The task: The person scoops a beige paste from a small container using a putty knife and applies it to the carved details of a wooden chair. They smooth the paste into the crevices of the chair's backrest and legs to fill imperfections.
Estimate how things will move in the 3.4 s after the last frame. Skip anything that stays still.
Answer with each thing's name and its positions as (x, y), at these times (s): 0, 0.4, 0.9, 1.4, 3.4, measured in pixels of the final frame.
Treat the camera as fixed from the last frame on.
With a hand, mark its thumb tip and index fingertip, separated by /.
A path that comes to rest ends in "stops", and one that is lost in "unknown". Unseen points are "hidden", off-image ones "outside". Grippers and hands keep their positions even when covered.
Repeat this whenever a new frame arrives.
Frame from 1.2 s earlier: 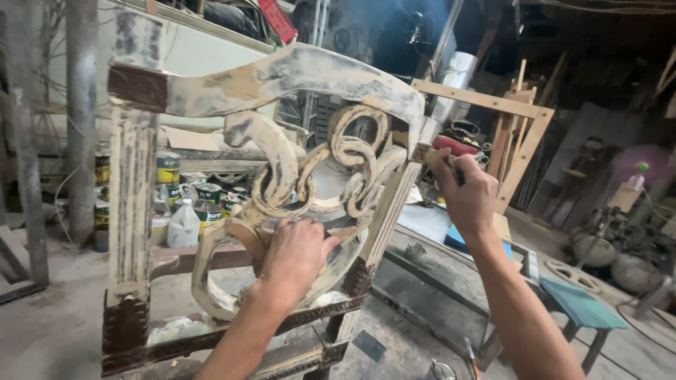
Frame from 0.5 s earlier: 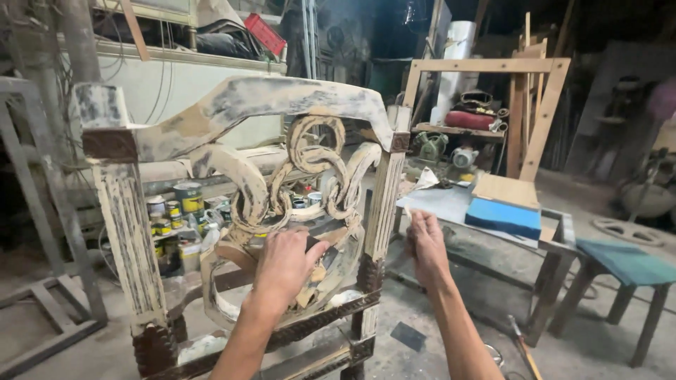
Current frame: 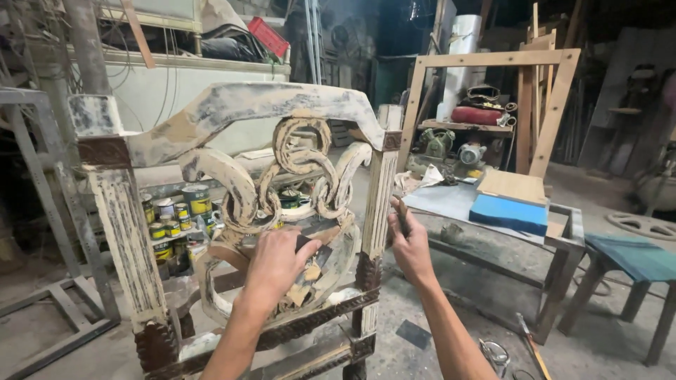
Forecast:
narrow putty knife: (401, 215) (401, 244) (416, 331) (423, 353) (392, 321)
left hand: (321, 245)/(303, 250) (323, 242)/(303, 243) (321, 249)/(302, 250) (321, 247)/(302, 246) (318, 241)/(302, 230)
right hand: (391, 216)/(390, 202) (391, 246)/(391, 256) (406, 327)/(406, 342) (413, 356)/(411, 364) (397, 322)/(392, 327)

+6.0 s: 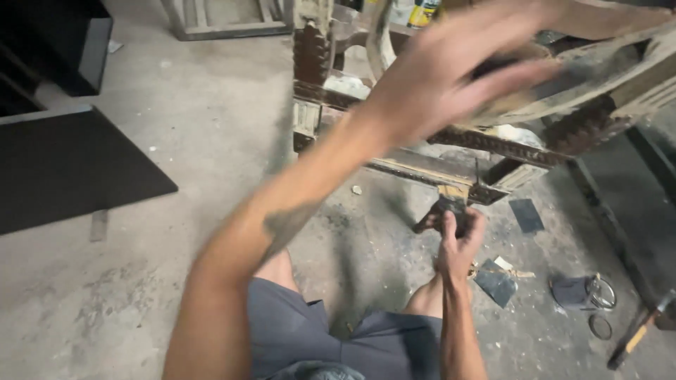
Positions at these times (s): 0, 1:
narrow putty knife: (452, 207) (414, 223)
right hand: (450, 214)/(458, 213) (413, 236)/(413, 217)

